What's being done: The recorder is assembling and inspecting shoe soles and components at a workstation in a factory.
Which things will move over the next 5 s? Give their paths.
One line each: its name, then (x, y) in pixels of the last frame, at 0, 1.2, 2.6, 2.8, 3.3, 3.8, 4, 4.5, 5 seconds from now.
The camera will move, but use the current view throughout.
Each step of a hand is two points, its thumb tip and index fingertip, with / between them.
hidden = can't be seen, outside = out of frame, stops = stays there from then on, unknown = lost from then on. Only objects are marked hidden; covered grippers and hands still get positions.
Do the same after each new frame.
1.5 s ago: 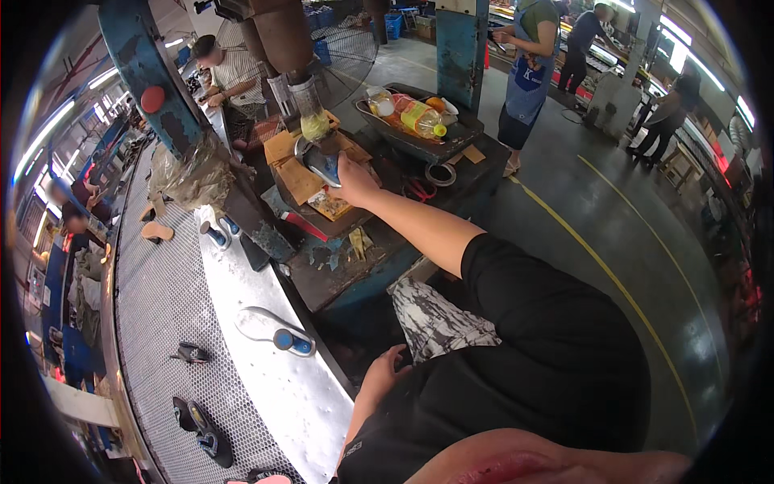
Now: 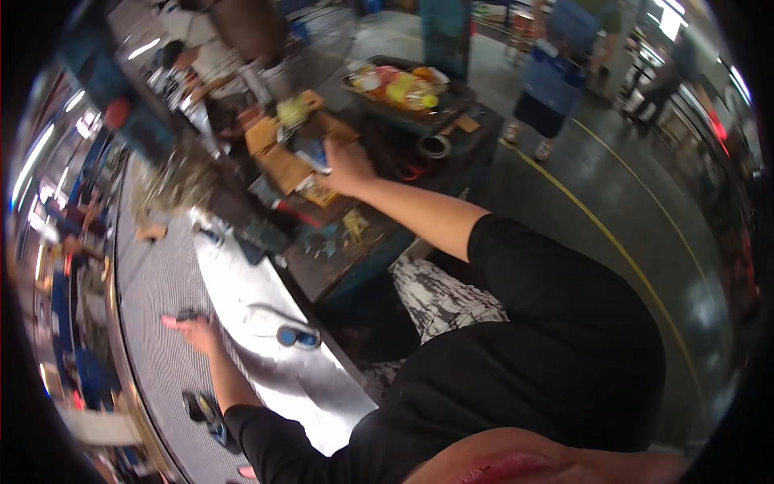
metal shoe last with blue post: (313, 151) (313, 135) (309, 107) (307, 116) (298, 116) (299, 107) (307, 121) (302, 162) (312, 159)
black slide sandal: (310, 136) (304, 119) (299, 97) (298, 103) (290, 105) (293, 120) (295, 126) (299, 143) (309, 148)
black sandal with rhinestone heart: (184, 319) (342, 478) stops
black sandal with rhinestone heart: (218, 423) (218, 423) outside outside outside outside outside hidden hidden
black sandal with glossy pinkish insole: (248, 472) (248, 472) (248, 472) (248, 472) outside outside outside hidden hidden
black slide sandal: (195, 405) (195, 405) (195, 405) (195, 405) (195, 405) (195, 405) (195, 405) (180, 393) (215, 380)
left hand: (201, 334)/(174, 338) (258, 446)/(251, 437) outside (281, 477)/(263, 473) outside outside outside (197, 392)/(186, 411) (232, 408)/(219, 406)
right hand: (304, 186)/(314, 150) (321, 163)/(334, 122) (319, 136)/(335, 106) (317, 143)/(332, 111) (312, 138)/(318, 108) (313, 131)/(317, 105) (325, 143)/(327, 112) (316, 191)/(324, 152) (322, 174)/(327, 143)

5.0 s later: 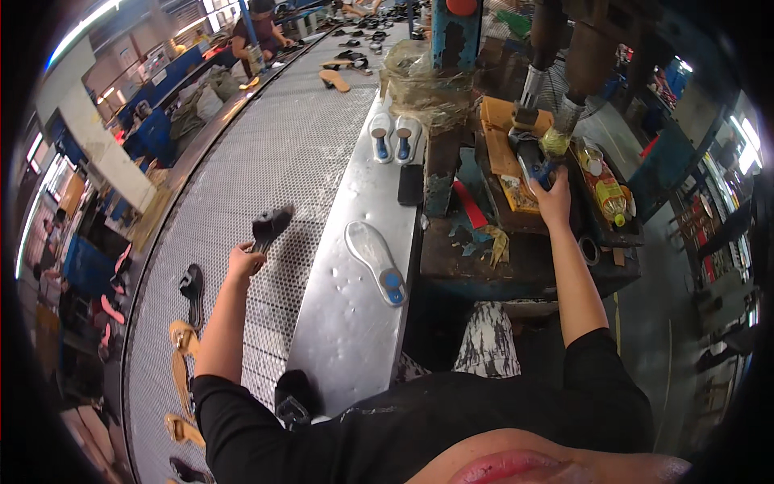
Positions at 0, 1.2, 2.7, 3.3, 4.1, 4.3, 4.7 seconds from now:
metal shoe last with blue post: (535, 160) (397, 276) (505, 156) (524, 137) (525, 174) stops
metal shoe last with blue post: (375, 261) (375, 261) (375, 261) (375, 261) (356, 297) (327, 370) (454, 322)
black slide sandal: (527, 145) (319, 201) (288, 199) stops
black slide sandal: (271, 227) (318, 253) (502, 140) (517, 124) (520, 152) stops
black slide sandal: (192, 293) (192, 293) (192, 293) (192, 293) (250, 291) (278, 289) (439, 282)
left hand: (262, 260)/(252, 248) (354, 264)/(364, 248) (441, 379)/(454, 364) (250, 253)/(232, 238) (281, 294)/(281, 284) (299, 284)/(310, 273) (457, 320)/(457, 288)
right hand: (532, 178)/(554, 160) (422, 316)/(432, 291) (505, 183)/(528, 158) (536, 160)/(551, 152) (388, 290)/(393, 286) (403, 343)/(410, 342) (450, 354)/(475, 324)

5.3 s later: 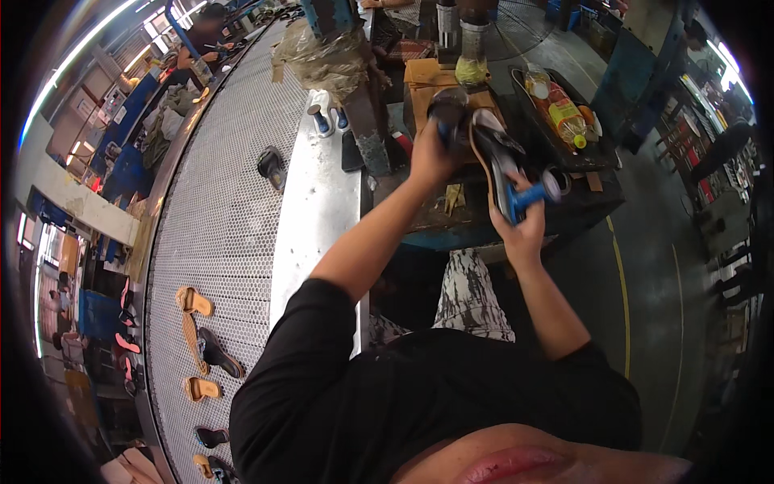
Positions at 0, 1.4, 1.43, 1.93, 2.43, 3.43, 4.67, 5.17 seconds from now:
metal shoe last with blue post: (449, 121) (322, 256) stops
metal shoe last with blue post: (503, 167) (511, 82) (507, 81) (512, 76) (412, 215) (481, 98) hidden (342, 248)
black slide sandal: (449, 109) (314, 236) stops
black slide sandal: (496, 148) (505, 72) (501, 70) (507, 63) (430, 147) (248, 140) stops
tan slide sandal: (195, 301) (195, 301) (195, 301) (206, 266) (356, 268) (475, 81) hidden (362, 163)
tan slide sandal: (202, 388) (202, 388) (202, 388) (202, 388) (202, 388) (202, 388) (200, 340) (270, 302)
left hand: (461, 154)/(443, 124) (281, 251)/(254, 244) (267, 249)/(238, 244) (230, 254)/(218, 251) (425, 273)/(425, 230) (433, 304)/(440, 281) (214, 312)/(201, 321) (359, 266)/(354, 237)
right hand: (490, 206)/(512, 173) (510, 97)/(531, 81) (509, 95)/(529, 79) (509, 95)/(523, 80) (441, 238)/(455, 205) (478, 129)/(497, 100) (467, 84)/(491, 63) (401, 260)/(408, 228)

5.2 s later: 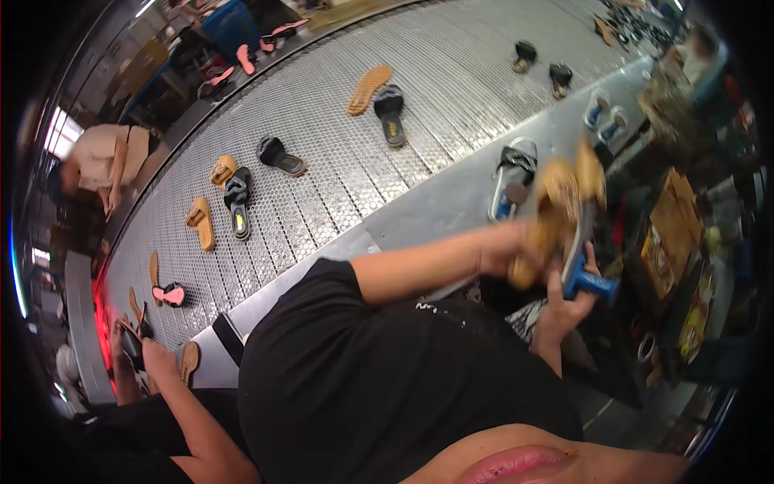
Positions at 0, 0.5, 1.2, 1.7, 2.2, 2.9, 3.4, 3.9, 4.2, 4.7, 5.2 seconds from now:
metal shoe last with blue post: (513, 181) (513, 181) (513, 181) (484, 189) (517, 231) (608, 372) (631, 259) (677, 261) (697, 273) (710, 255) (699, 249)
metal shoe last with blue post: (580, 236) (631, 258) (674, 241) (661, 265) (661, 265) (670, 249) (554, 235) (539, 261) stops
black slide sandal: (518, 163) (518, 163) (518, 163) (489, 171) (499, 157) (561, 77) stops
tan slide sandal: (590, 177) (569, 60) stops
tan slide sandal: (545, 220) (652, 244) (672, 221) (657, 252) (657, 252) (679, 234) (569, 224) (545, 235) stops
black slide sandal: (389, 114) (389, 114) (400, 110) (414, 153) (472, 192) (631, 354) (643, 245) (685, 248) (702, 264) (702, 250) (701, 236)
tan sandal with patterned sole: (369, 90) (369, 90) (369, 90) (369, 90) (369, 90) (369, 90) (369, 90) (369, 90) (426, 73) (369, 75) (200, 269)
left hand: (540, 244)/(552, 220) (539, 248)/(549, 225) (402, 149)/(397, 126) (447, 192)/(446, 167) (491, 221)/(502, 209) (641, 271)/(651, 232) (510, 259)/(529, 226) (450, 193)/(467, 176) (432, 96)/(412, 74) (357, 94)/(347, 88) (245, 200)/(225, 201)
right hand: (559, 274)/(588, 264) (568, 292)/(600, 290) (657, 256)/(679, 266) (471, 222)/(498, 188) (513, 272)/(540, 245) (558, 377)/(592, 382) (597, 274)/(633, 269) (654, 268)/(675, 265) (695, 273)/(706, 282) (701, 248)/(706, 254) (679, 252)/(696, 262)

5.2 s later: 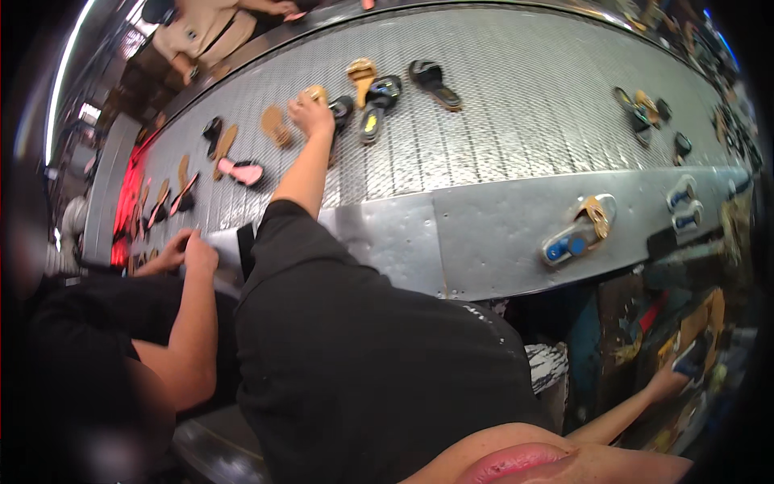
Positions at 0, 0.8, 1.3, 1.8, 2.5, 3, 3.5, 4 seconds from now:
metal shoe last with blue post: (693, 356) (617, 328) (560, 278) (648, 321) (686, 356) (693, 354) (669, 345) (536, 267)
black slide sandal: (699, 346) (642, 320) (645, 134) stops
black slide sandal: (434, 83) (496, 108) (608, 197) (671, 319) (698, 348) (704, 345) (684, 337) (608, 150)
black sandal with yellow label: (379, 106) (379, 106) (379, 106) (379, 106) (379, 106) (385, 90) (472, 104) (553, 193)
left hand: (322, 101)/(303, 95) (465, 162)/(482, 146) (590, 207)/(592, 220) (538, 308)/(563, 300) (495, 267)/(512, 264) (385, 117)/(360, 96) (449, 160)/(476, 148) (544, 197)/(555, 208)
right hand: (675, 350)/(684, 369) (591, 329)/(621, 339) (528, 329)/(557, 332) (618, 328)/(645, 341) (673, 357)/(683, 367) (693, 353)/(698, 354) (645, 344)/(659, 359) (493, 327)/(524, 326)

